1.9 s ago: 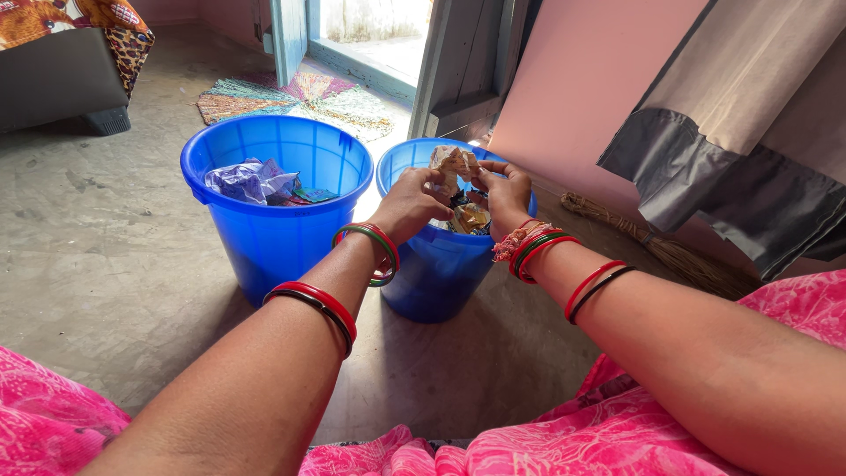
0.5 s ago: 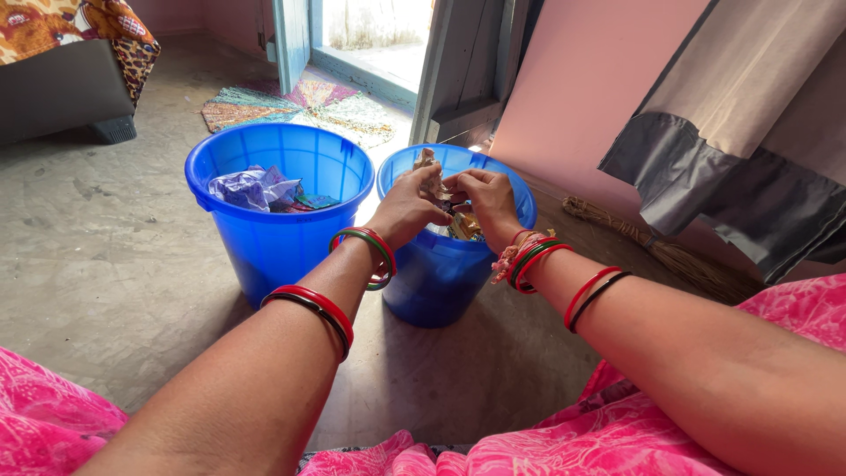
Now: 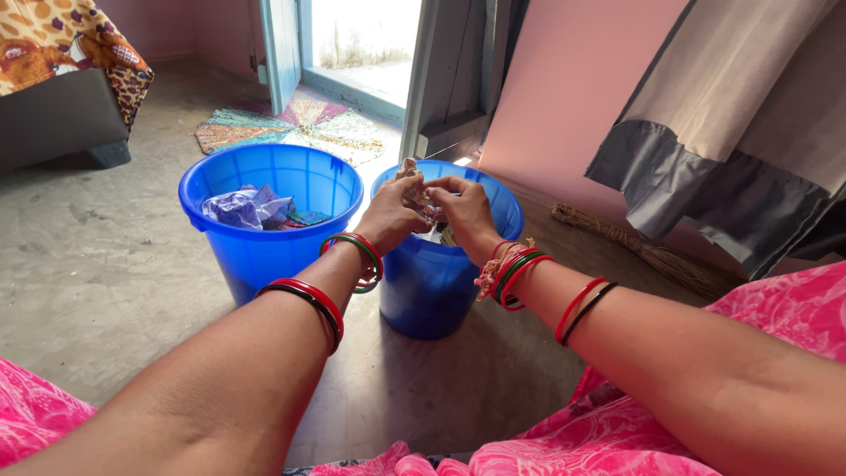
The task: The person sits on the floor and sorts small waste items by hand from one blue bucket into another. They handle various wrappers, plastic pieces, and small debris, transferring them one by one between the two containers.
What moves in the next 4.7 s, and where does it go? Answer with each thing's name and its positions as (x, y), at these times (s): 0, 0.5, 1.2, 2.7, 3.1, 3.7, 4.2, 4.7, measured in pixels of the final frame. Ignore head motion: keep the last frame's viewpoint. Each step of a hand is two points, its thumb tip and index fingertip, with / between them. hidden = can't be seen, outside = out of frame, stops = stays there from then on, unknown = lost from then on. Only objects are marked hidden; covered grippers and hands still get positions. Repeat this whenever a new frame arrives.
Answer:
crumpled beige paper wrapper: (415, 184) (411, 173) (400, 159) (368, 139) (358, 135) (324, 154) (312, 159) (300, 213)
left hand: (431, 225)/(426, 181) (430, 215)/(423, 168) (434, 208)/(412, 157) (404, 172)/(381, 139) (383, 141)/(386, 141) (364, 157)/(338, 158) (357, 156)/(329, 153) (373, 160)/(341, 153)
right hand: (431, 188)/(425, 189) (431, 179)/(428, 180) (420, 174)/(419, 169) (402, 165)/(385, 159) (387, 169)/(382, 158) (361, 189)/(358, 169) (355, 193)/(353, 177) (364, 186)/(360, 176)

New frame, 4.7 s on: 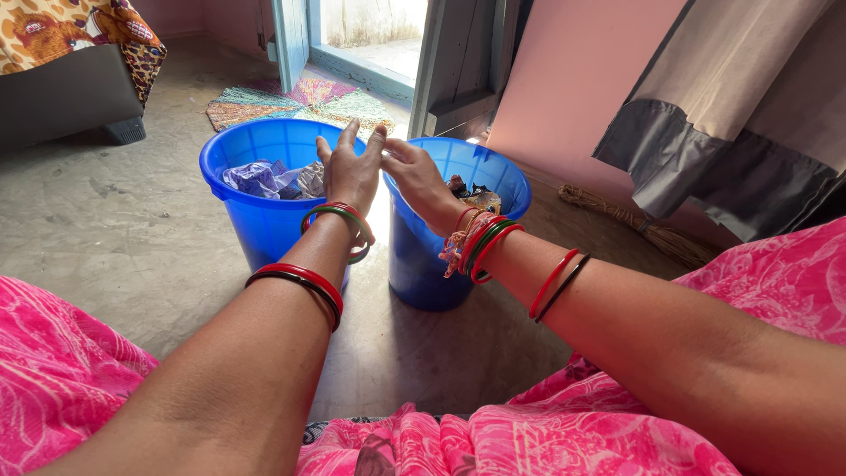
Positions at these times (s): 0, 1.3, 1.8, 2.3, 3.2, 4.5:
left hand: (385, 126)/(353, 121) (443, 183)/(454, 160) (454, 204)/(461, 194) (456, 220)/(462, 221) (456, 229)/(452, 232) (402, 199)/(406, 181)
right hand: (375, 152)/(371, 143) (457, 154)/(452, 156) (457, 174)/(452, 177) (456, 195)/(456, 195) (461, 200)/(463, 182) (438, 224)/(425, 211)

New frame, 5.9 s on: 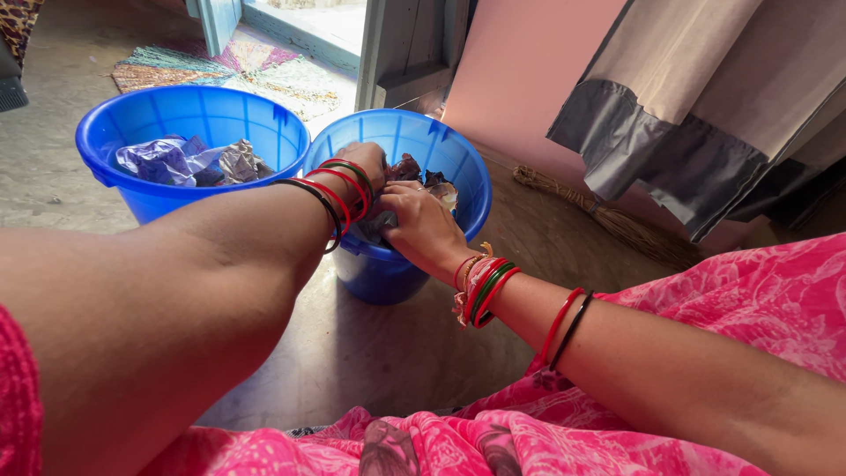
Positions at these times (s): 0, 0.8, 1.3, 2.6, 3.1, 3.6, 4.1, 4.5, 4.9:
small brown-orange wrapper: hidden hidden (389, 161) (392, 138) (402, 142) (407, 152) (395, 147) (388, 146) (387, 143)
left hand: (382, 182)/(383, 171) (389, 166)/(369, 154) (397, 144)/(386, 155) (386, 122)/(383, 132) (399, 131)/(394, 136) (398, 146)/(395, 147) (379, 139)/(375, 142) (370, 139)/(369, 137) (369, 138)/(370, 135)
right hand: (386, 229)/(374, 214) (388, 227)/(378, 219) (411, 214)/(391, 209) (438, 156)/(426, 153) (426, 125)/(415, 137) (421, 145)/(417, 145) (412, 135)/(410, 138) (405, 131)/(401, 133) (408, 127)/(404, 130)

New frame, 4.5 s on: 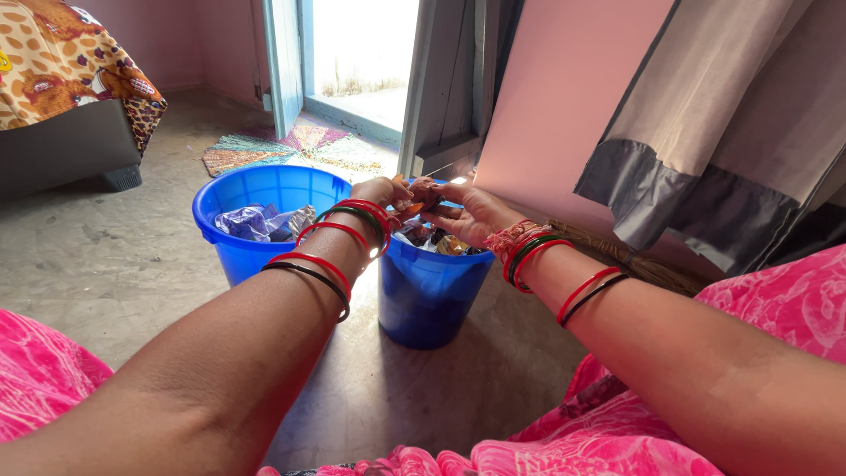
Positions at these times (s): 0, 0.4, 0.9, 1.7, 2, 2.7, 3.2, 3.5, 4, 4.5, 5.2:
small brown-orange wrapper: (422, 198) (421, 196) (416, 194) (359, 193) (328, 194) hidden hidden hidden hidden hidden hidden
left hand: (408, 193)/(406, 192) (407, 193)/(407, 190) (401, 191)/(405, 185) (342, 200)/(343, 188) (310, 198)/(300, 189) (229, 170)/(240, 197) (257, 167)/(261, 187) (305, 175)/(298, 186) (338, 200)/(309, 197) (370, 186)/(334, 163) (405, 195)/(409, 197)
right hand: (435, 185)/(432, 187) (438, 182)/(434, 185) (431, 183)/(428, 186) (412, 159)/(376, 190) (378, 157)/(346, 190) (358, 166)/(336, 198) (359, 168)/(340, 200) (330, 208)/(318, 199) (344, 202)/(336, 192) (370, 198)/(366, 193) (413, 205)/(419, 198)

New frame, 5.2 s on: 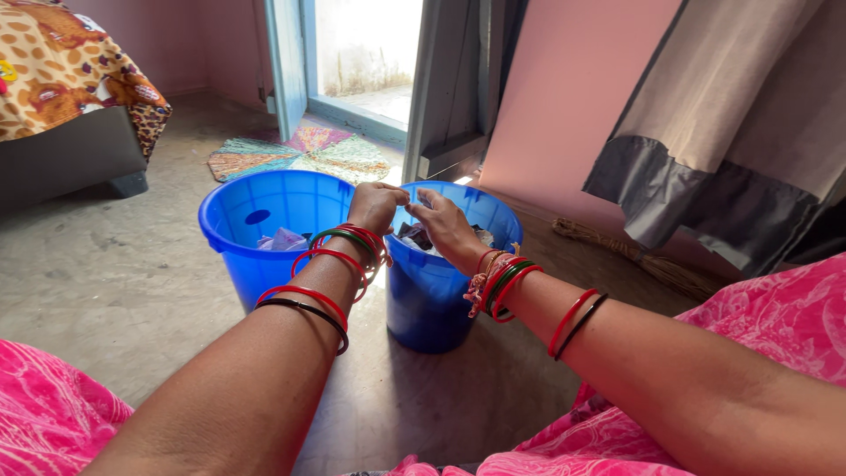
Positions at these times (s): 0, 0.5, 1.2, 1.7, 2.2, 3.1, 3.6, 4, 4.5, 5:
translucent white plastic bag: (407, 241) (413, 238) (439, 230) (446, 206) (447, 181) (441, 168) (449, 147) (454, 131) (473, 151) (469, 147)
dark brown foil wrapper: hidden hidden hidden (476, 233) (476, 233) (464, 218) (482, 218) (477, 219) (467, 226) (467, 226)
left hand: (403, 195)/(408, 197) (409, 206)/(411, 207) (405, 203)/(404, 205) (404, 204)/(410, 201) (411, 237)/(444, 218) (424, 200)/(417, 168) (432, 192)/(420, 151) (430, 179)/(425, 133) (430, 186)/(455, 148) (427, 189)/(440, 139)
right hand: (411, 205)/(418, 197) (419, 244)/(419, 236) (447, 212)/(444, 205) (467, 166)/(460, 158) (476, 151)/(470, 153) (442, 196)/(449, 176) (472, 201)/(475, 193) (466, 206)/(471, 187) (445, 175)/(455, 177) (452, 189)/(460, 167)

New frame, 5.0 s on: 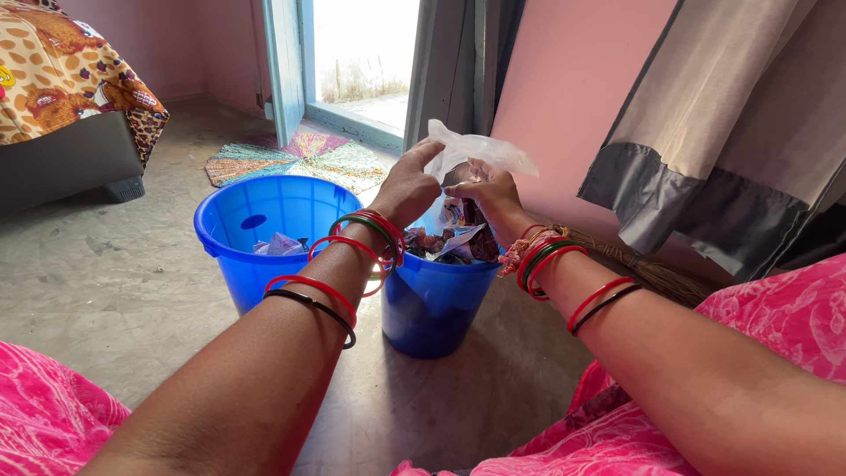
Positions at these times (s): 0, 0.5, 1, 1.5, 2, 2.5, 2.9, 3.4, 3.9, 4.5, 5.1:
translucent white plastic bag: (469, 151) (462, 148) (465, 179) (460, 148) (449, 155) (459, 156) (456, 136) (456, 145) (465, 155) (445, 158) (447, 162)
left hand: (426, 192)/(440, 143) (438, 193)/(440, 145) (419, 195)/(445, 168) (419, 211)/(455, 178) (431, 202)/(420, 156) (455, 170)/(435, 132) (451, 153)/(436, 110) (463, 159)/(470, 137) (436, 176)/(450, 160) (433, 190)/(421, 162) (444, 178)/(424, 144)
right hand: (452, 193)/(460, 171) (443, 200)/(445, 161) (481, 159)/(474, 159) (485, 146)/(475, 143) (490, 164)/(497, 173) (493, 159)/(497, 142) (489, 120)/(468, 141) (470, 113)/(446, 127) (475, 138)/(466, 145) (459, 142)/(445, 152) (454, 156)/(450, 162)

